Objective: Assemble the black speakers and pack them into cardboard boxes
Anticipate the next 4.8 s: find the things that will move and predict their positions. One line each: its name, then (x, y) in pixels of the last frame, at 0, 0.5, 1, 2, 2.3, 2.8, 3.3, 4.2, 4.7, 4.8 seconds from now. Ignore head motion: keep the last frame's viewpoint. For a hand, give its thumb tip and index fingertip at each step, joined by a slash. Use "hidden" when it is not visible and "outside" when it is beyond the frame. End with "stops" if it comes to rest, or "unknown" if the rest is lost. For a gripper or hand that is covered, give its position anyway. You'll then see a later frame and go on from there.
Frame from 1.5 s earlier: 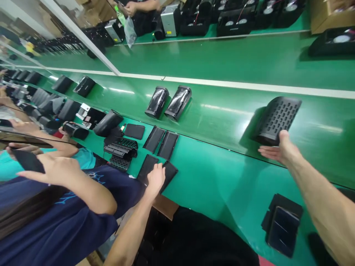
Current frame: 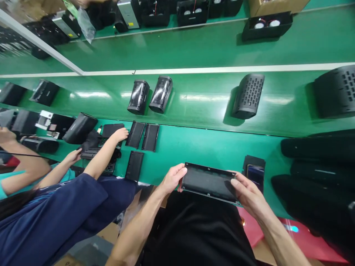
black speaker body: (161, 94) (161, 94) (161, 94) (161, 94) (161, 94) (161, 94) (161, 94) (203, 124) (230, 164) (234, 164)
curved black grille panel: (209, 183) (210, 183) (209, 184) (210, 183) (209, 181) (206, 175) (192, 161) (158, 175) (175, 181) (173, 181)
left hand: (188, 169)/(185, 176) (188, 170)/(185, 177) (187, 173)/(186, 176) (188, 182)/(187, 175) (187, 180)/(187, 173) (185, 173)/(189, 167) (182, 177)/(192, 158) (148, 184)/(168, 162) (162, 183)/(187, 167) (159, 182)/(185, 165)

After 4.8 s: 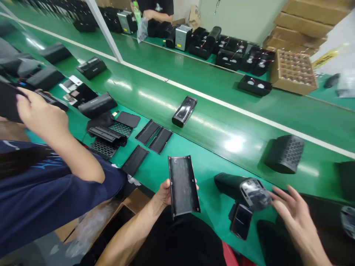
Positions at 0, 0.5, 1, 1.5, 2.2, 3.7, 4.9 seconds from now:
black speaker body: (242, 191) (245, 178) (223, 200) (212, 196) (209, 178) (210, 204) (213, 211)
curved black grille panel: (184, 186) (199, 187) (198, 194) (197, 191) (196, 182) (207, 213) (210, 221)
left hand: (169, 182)/(194, 176) (182, 178)/(203, 178) (201, 189)/(213, 181) (204, 188)/(211, 177) (201, 175)/(201, 170) unknown
right hand: (270, 199)/(281, 183) (231, 180)/(240, 175) (221, 190)/(232, 171) (213, 189)/(227, 167) (210, 206)/(238, 187) (233, 208)/(234, 197) (222, 221)/(223, 213)

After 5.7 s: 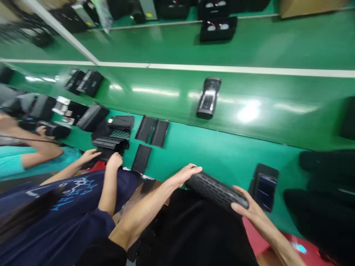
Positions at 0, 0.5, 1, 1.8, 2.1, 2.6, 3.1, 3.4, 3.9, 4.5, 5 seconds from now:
black speaker body: (216, 191) (266, 102) (286, 98) stops
curved black grille panel: (216, 192) (271, 96) (328, 97) stops
curved black grille panel: (160, 133) (160, 133) (166, 135) (214, 180) (215, 186) (217, 195) (217, 193) (216, 189) stops
left hand: (190, 165)/(190, 161) (152, 136)/(150, 135) (159, 138)/(159, 140) unknown
right hand: (232, 201)/(232, 187) (267, 115)/(267, 116) (245, 130)/(249, 135) (238, 183)/(236, 190) (238, 184)/(236, 188) (241, 192)/(235, 188) (238, 189)/(232, 188) (235, 184)/(233, 190) (236, 186)/(235, 188) (236, 186)/(235, 190) (237, 186)/(235, 192)

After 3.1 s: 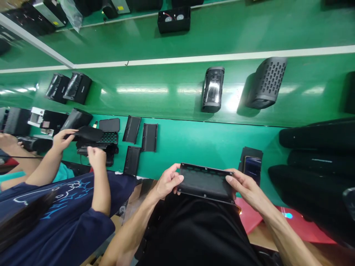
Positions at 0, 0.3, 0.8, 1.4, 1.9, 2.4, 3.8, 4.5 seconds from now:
black speaker body: (212, 89) (212, 89) (212, 89) (212, 89) (212, 89) (212, 89) (233, 87) (205, 90)
curved black grille panel: (206, 183) (205, 180) (205, 178) (206, 179) (206, 179) (204, 179) (182, 161) (176, 159)
left hand: (184, 176)/(184, 171) (184, 173)/(185, 170) (184, 173)/(185, 170) (186, 173)/(186, 170) (186, 173)/(186, 169) (180, 170)/(185, 165) (170, 162)/(184, 148) (163, 160)/(183, 149)
right hand: (225, 176)/(221, 176) (223, 172)/(222, 178) (224, 173)/(224, 175) (224, 173)/(225, 177) (225, 173)/(225, 178) (230, 174)/(222, 172) (246, 93)/(244, 99) (213, 97)/(217, 94)

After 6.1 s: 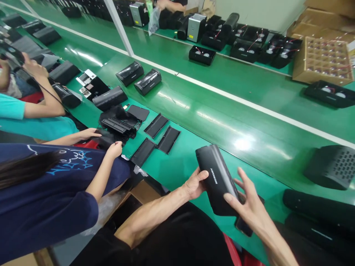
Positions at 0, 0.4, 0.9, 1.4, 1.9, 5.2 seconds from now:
black speaker body: (217, 180) (218, 179) (211, 178) (220, 190) (216, 207) (206, 202)
curved black grille panel: (203, 180) (208, 184) (208, 178) (219, 200) (212, 218) (206, 205)
left hand: (208, 173)/(213, 168) (206, 173)/(206, 166) (208, 175)/(205, 166) (212, 208)/(220, 175) (194, 201)/(194, 177) (192, 175)/(191, 177)
right hand: (222, 194)/(237, 171) (228, 194)/(231, 188) (223, 195)/(218, 189) (235, 192)/(235, 177) (233, 231)/(237, 212) (223, 214)/(220, 202)

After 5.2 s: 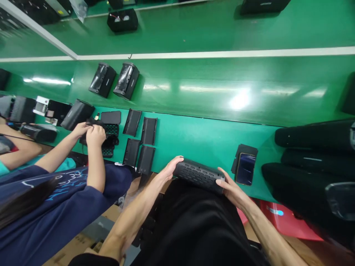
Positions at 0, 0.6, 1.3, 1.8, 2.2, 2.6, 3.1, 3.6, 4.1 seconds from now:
black speaker body: (200, 174) (210, 128) (248, 88) stops
curved black grille panel: (199, 177) (219, 123) (293, 68) stops
curved black grille panel: (149, 131) (149, 131) (149, 131) (156, 131) (196, 142) (215, 165) (218, 172) (217, 170) (215, 166)
left hand: (181, 156)/(183, 157) (165, 142)/(164, 143) (139, 122)/(138, 124) (150, 130)/(151, 133) (184, 142)/(182, 149) (190, 152)/(190, 160) (192, 170)/(194, 170) (193, 170)/(192, 170) (190, 165)/(191, 169)
right hand: (216, 179)/(216, 168) (223, 135)/(223, 135) (217, 132)/(217, 134) (181, 138)/(182, 138) (210, 143)/(205, 142) (232, 157)/(221, 157) (238, 170)/(228, 164) (235, 168)/(226, 165) (230, 163)/(225, 165)

